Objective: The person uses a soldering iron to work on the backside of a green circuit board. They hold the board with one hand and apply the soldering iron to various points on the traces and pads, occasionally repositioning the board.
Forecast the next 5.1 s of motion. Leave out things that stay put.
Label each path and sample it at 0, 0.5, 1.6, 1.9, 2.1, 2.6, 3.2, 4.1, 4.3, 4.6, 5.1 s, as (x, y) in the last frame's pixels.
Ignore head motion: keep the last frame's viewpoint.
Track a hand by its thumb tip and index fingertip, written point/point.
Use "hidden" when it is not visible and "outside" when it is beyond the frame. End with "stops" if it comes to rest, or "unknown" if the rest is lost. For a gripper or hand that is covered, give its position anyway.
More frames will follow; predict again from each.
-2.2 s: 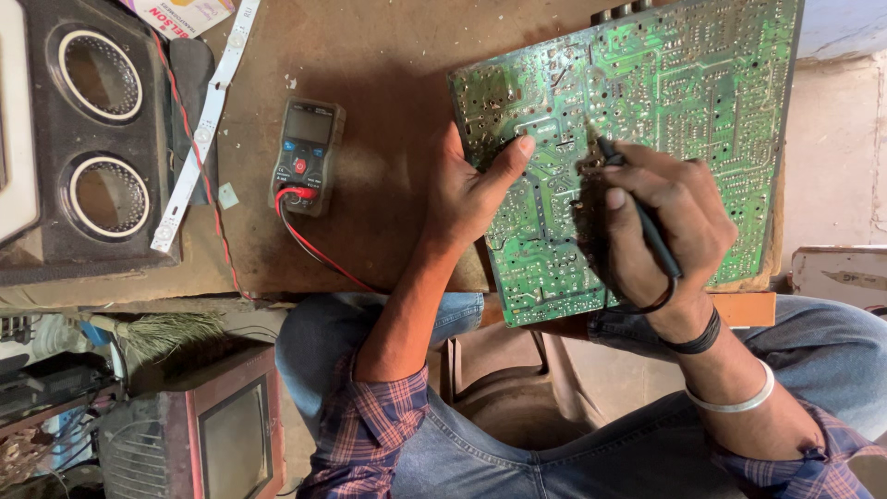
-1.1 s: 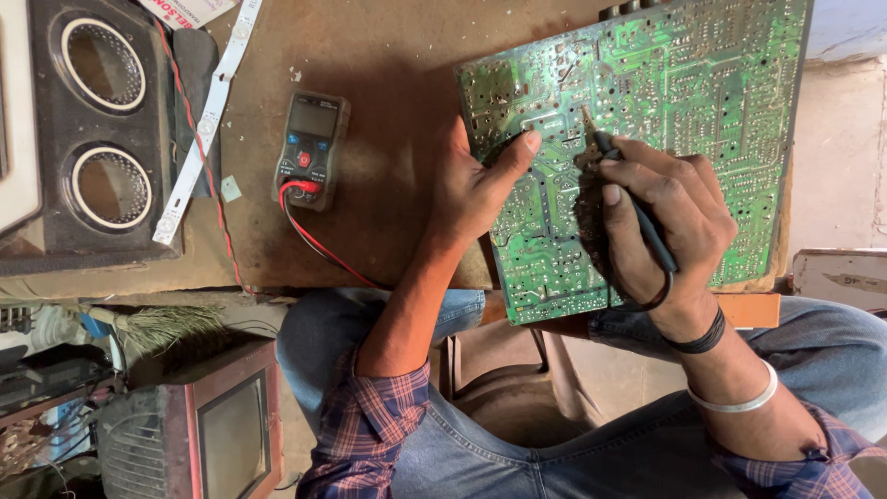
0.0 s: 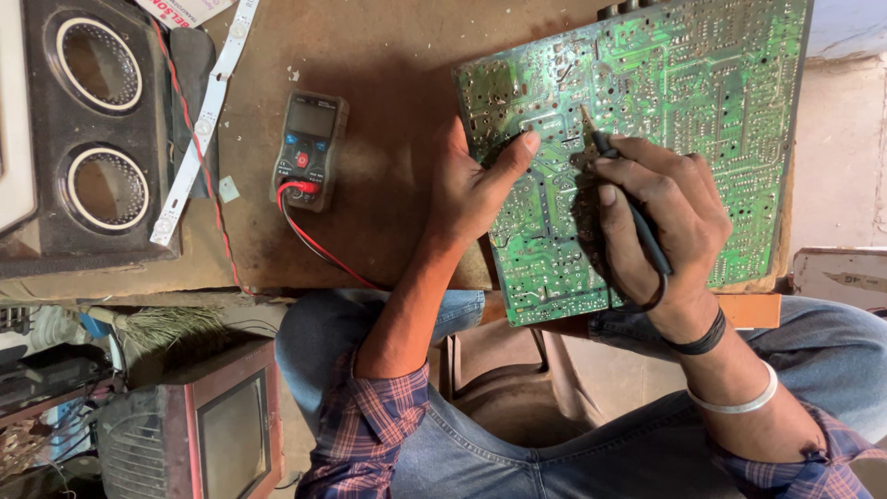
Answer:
black pointed probe tool with cord: (635, 211) (645, 215) (640, 235) (641, 231) (639, 224) (620, 235) (624, 235) (634, 234) stops
left hand: (532, 137)/(525, 116) (532, 140)/(524, 113) (526, 134)/(526, 118) (523, 140)/(522, 132) (517, 145)/(515, 136) (518, 144)/(517, 127) (518, 142)/(517, 131) (522, 132)/(515, 132) (521, 129)/(521, 127) (537, 140)/(542, 126) (536, 160)/(541, 103)
right hand: (613, 189)/(612, 174) (619, 186)/(616, 174) (598, 203)/(614, 198) (603, 200)/(624, 183) (602, 198)/(633, 177) (583, 209)/(600, 189) (589, 207)/(605, 190) (598, 202)/(618, 183) stops

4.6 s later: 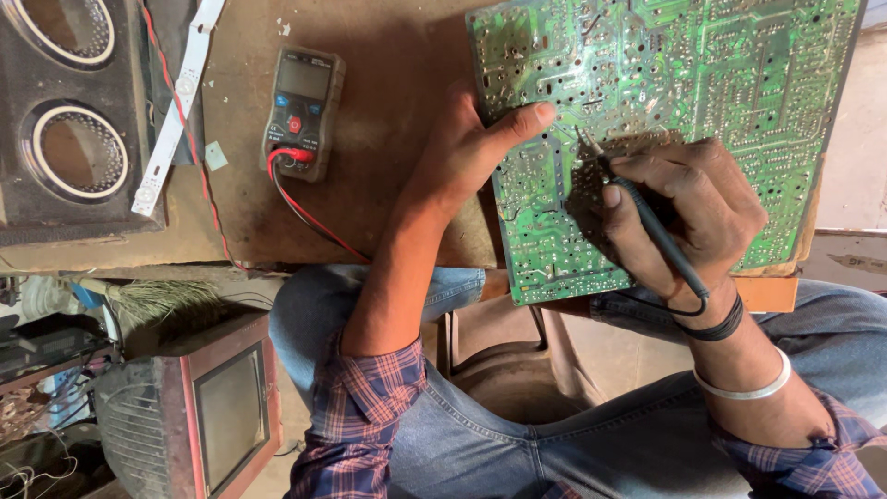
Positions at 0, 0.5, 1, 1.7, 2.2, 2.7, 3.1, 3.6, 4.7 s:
black pointed probe tool with cord: (646, 213) (651, 215) (656, 218) (619, 243) (620, 237) (616, 244) (624, 243) (611, 254) (628, 239)
left hand: (547, 114)/(552, 100) (545, 135)/(551, 75) (569, 130)/(570, 102) (526, 83)/(540, 112) (507, 86)/(503, 128) stops
right hand: (608, 180)/(629, 167) (613, 181)/(634, 167) (619, 176)/(632, 166) (567, 211)/(585, 200) (568, 205)/(582, 192) (568, 205)/(582, 202) (573, 202)/(582, 195) (569, 213)/(589, 218) (578, 206)/(607, 212)

